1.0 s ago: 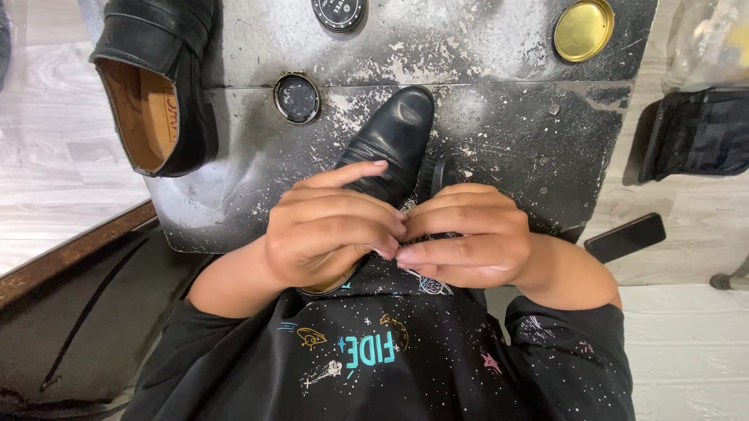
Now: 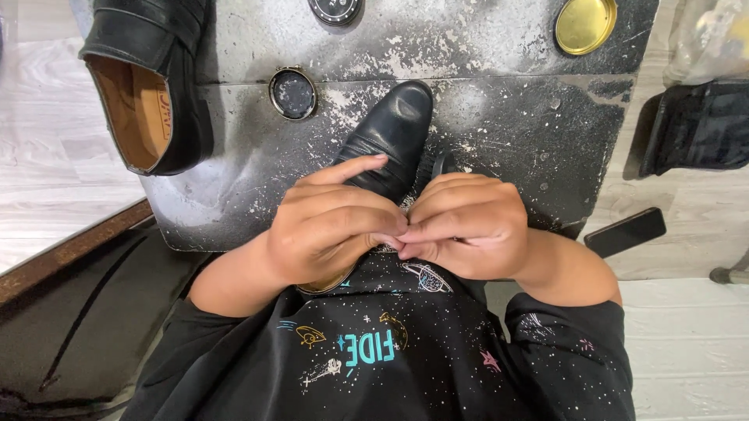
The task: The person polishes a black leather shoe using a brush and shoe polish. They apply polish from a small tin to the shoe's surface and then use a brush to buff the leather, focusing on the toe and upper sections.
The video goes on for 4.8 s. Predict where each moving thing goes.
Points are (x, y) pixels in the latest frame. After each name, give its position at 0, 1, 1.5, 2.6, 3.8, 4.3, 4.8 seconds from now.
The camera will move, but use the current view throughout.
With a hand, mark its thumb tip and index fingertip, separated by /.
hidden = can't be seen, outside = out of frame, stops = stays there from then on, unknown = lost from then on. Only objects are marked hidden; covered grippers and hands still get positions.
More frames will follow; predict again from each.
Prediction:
left hand: (403, 237)/(392, 229) (398, 227)/(392, 214) (398, 243)/(395, 212) (393, 250)/(399, 211) (398, 256)/(406, 241) (398, 253)/(404, 243) (376, 212)/(389, 213)
right hand: (397, 253)/(406, 240) (402, 244)/(402, 235) (407, 249)/(407, 239) (401, 253)/(402, 241) (401, 260)/(418, 231) (400, 255)/(416, 231) (400, 234)/(414, 219)

